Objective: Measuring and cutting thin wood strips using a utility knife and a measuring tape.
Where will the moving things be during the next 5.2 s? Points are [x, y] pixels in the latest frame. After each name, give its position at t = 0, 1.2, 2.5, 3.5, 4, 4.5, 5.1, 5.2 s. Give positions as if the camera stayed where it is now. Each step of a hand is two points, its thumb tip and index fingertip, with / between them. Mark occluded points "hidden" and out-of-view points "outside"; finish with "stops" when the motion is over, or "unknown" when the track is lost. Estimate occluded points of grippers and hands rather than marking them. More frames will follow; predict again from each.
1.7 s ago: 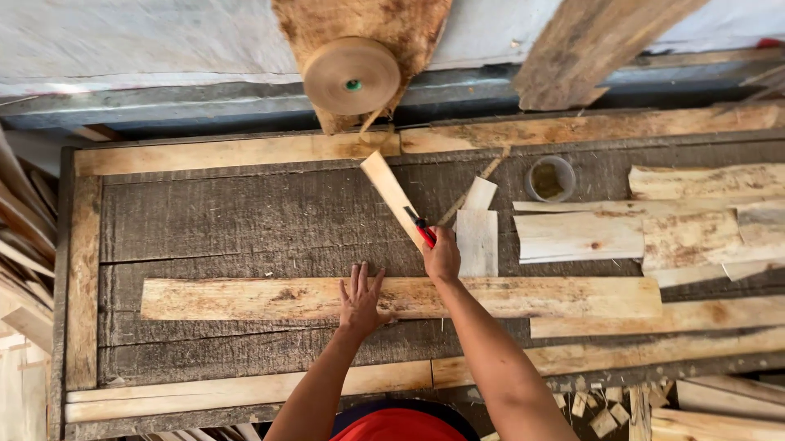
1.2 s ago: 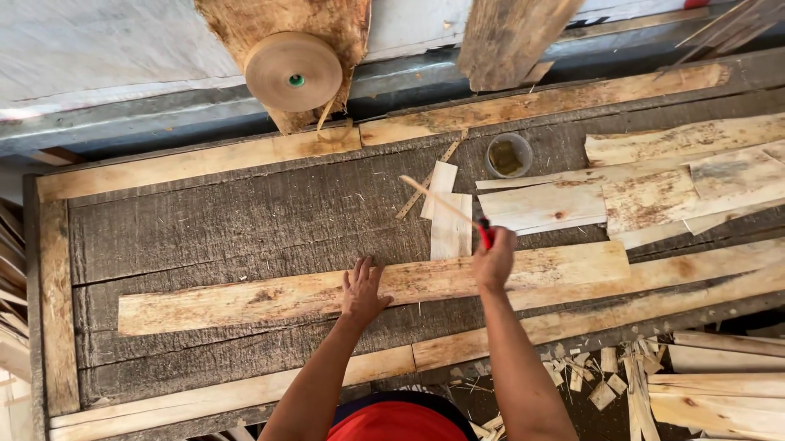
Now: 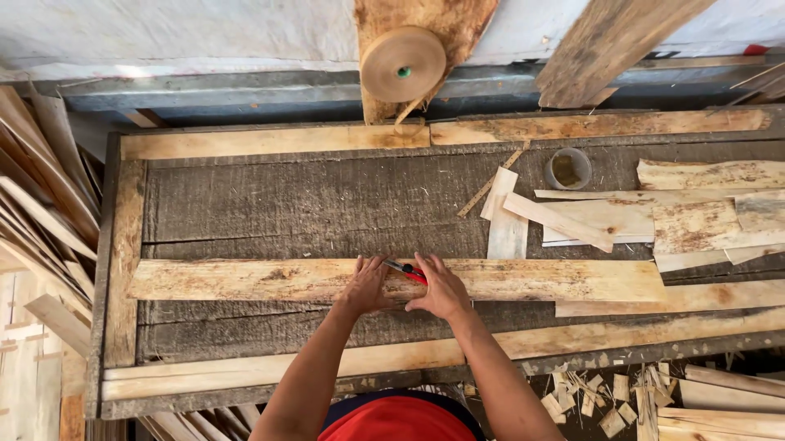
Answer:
red utility knife: [411, 272] [318, 195] [452, 184] [430, 244] [438, 261] [376, 244] [305, 196] [300, 187]
long mottled wood strip: [395, 281] [314, 218] [355, 182] [348, 170] stops
narrow brown tape strip: [491, 181] [491, 181] [491, 181] [459, 205] [430, 289] [415, 270] stops
left hand: [393, 305]/[389, 259] [308, 229]/[294, 183] [354, 187]/[350, 154] [415, 235]/[418, 237] [417, 277]/[417, 272] [326, 258]/[325, 254] [261, 226]/[243, 205] [260, 220]/[236, 199]
right hand: [407, 309]/[419, 250] [327, 227]/[326, 176] [450, 191]/[457, 184] [418, 265]/[420, 265] [426, 267]/[424, 272] [363, 250]/[372, 261] [298, 215]/[318, 189] [292, 210]/[311, 182]

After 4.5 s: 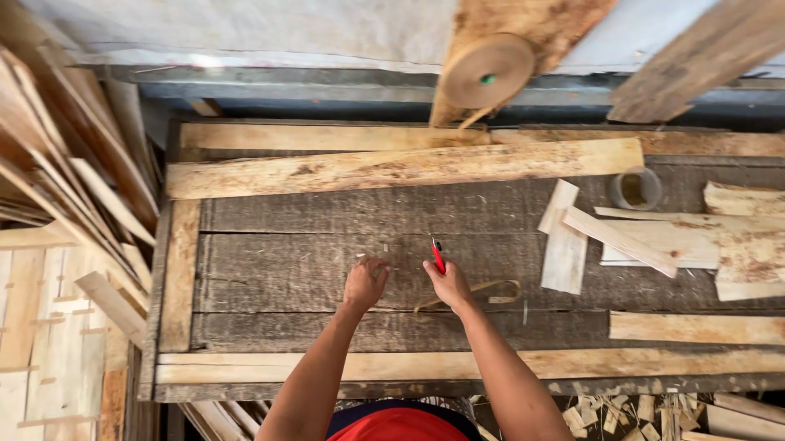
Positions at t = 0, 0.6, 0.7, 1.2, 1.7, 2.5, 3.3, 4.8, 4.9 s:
red utility knife: [438, 257] [370, 203] [365, 193] [346, 181] [352, 181] [371, 174] [370, 172] [380, 173] [379, 172]
long mottled wood strip: [399, 168] [399, 168] [399, 168] [404, 187] [412, 190] [418, 189] [420, 187] stops
left hand: [387, 268]/[385, 264] [324, 230]/[306, 207] [323, 224]/[301, 200] [319, 213]/[294, 193] [324, 217]/[302, 195] [339, 211]/[319, 188] [341, 214]/[322, 189] [347, 216]/[332, 186] [347, 215]/[332, 185]
right hand: [425, 263]/[432, 274] [361, 222]/[383, 197] [355, 216]/[376, 188] [350, 205]/[363, 173] [357, 206]/[368, 170] [373, 201]/[385, 167] [372, 201]/[383, 161] [380, 198]/[394, 161] [380, 197]/[393, 162]

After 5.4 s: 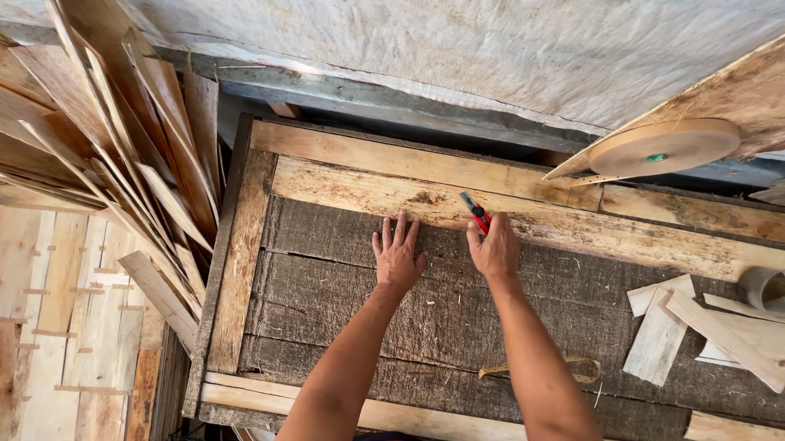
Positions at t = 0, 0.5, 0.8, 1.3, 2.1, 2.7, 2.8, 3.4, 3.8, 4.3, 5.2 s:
red utility knife: [478, 214] [509, 245] [506, 246] [502, 244] [544, 247] [544, 247] [544, 247] [541, 246] [541, 247] [556, 269] [551, 268]
right hand: [471, 222]/[489, 223] [497, 252]/[502, 253] [499, 259]/[521, 235] [497, 256]/[515, 233] [535, 257]/[553, 247] [535, 259]/[552, 247] [534, 259]/[553, 247] [532, 259]/[549, 246] [533, 261]/[550, 246] [547, 283]/[566, 269] [545, 280]/[563, 267]

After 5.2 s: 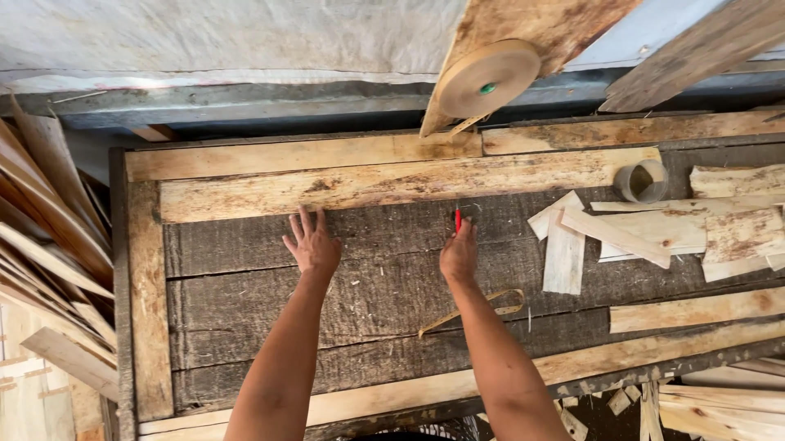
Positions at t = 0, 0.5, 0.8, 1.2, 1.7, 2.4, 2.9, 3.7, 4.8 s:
red utility knife: [457, 220] [500, 210] [523, 204] [520, 198] [518, 201] [514, 200] [515, 196] [499, 204] [466, 201]
left hand: [338, 240]/[318, 207] [457, 237]/[437, 207] [461, 230]/[432, 198] [459, 235]/[432, 201] [459, 234]/[432, 200] [459, 234]/[432, 201] [460, 233]/[432, 200] [383, 226]/[347, 214] [373, 233]/[338, 204]
right hand: [455, 233]/[468, 217] [498, 224]/[505, 207] [523, 217]/[529, 201] [521, 216]/[527, 196] [520, 218]/[531, 194] [515, 217]/[527, 194] [517, 214]/[530, 190] [503, 217]/[504, 201] [468, 217]/[477, 193]

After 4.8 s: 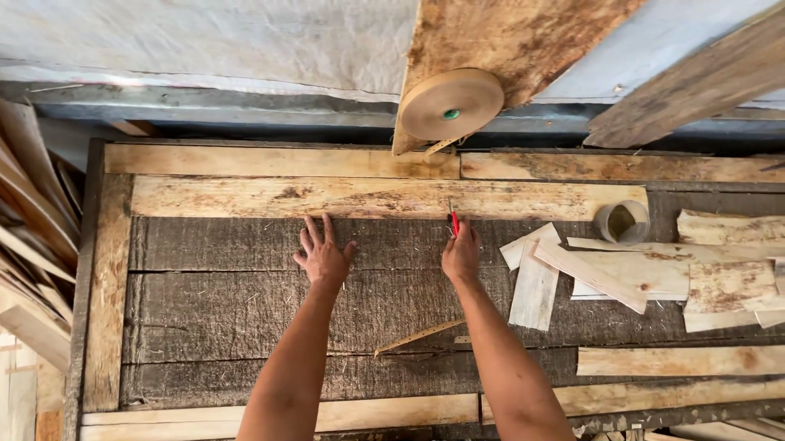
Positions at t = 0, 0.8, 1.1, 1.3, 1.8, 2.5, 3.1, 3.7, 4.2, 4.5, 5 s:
red utility knife: [454, 222] [474, 238] [474, 243] [472, 228] [457, 206] [451, 204] [450, 206] [451, 205] [447, 205] [473, 207] [487, 207]
left hand: [355, 244]/[324, 212] [432, 257]/[417, 217] [440, 261]/[423, 213] [440, 263]/[423, 213] [440, 264]/[422, 216] [438, 264]/[422, 216] [436, 265]/[419, 216] [429, 259]/[430, 218] [430, 257]/[429, 217] [426, 257]/[430, 217] [446, 257]/[445, 218]
right hand: [454, 238]/[465, 215] [476, 251]/[478, 237] [477, 257]/[480, 240] [474, 243]/[475, 229] [455, 224]/[467, 191] [451, 224]/[462, 193] [451, 226]/[461, 193] [452, 225]/[463, 191] [444, 225]/[457, 192] [471, 224]/[486, 195] [482, 227]/[499, 195]

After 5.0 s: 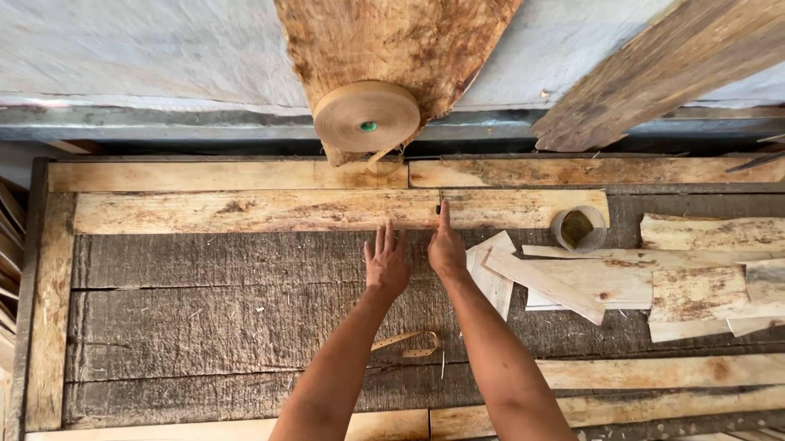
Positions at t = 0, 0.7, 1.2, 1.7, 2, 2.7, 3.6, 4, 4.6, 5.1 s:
red utility knife: [440, 212] [441, 210] [424, 209] stops
left hand: [399, 264]/[397, 224] [390, 252]/[381, 219] [388, 254]/[383, 219] [384, 254]/[383, 219] [391, 254]/[383, 219] [400, 258]/[399, 221] [397, 261]/[399, 223] stops
right hand: [436, 233]/[451, 199] [437, 230]/[453, 200] [423, 228]/[435, 198] stops

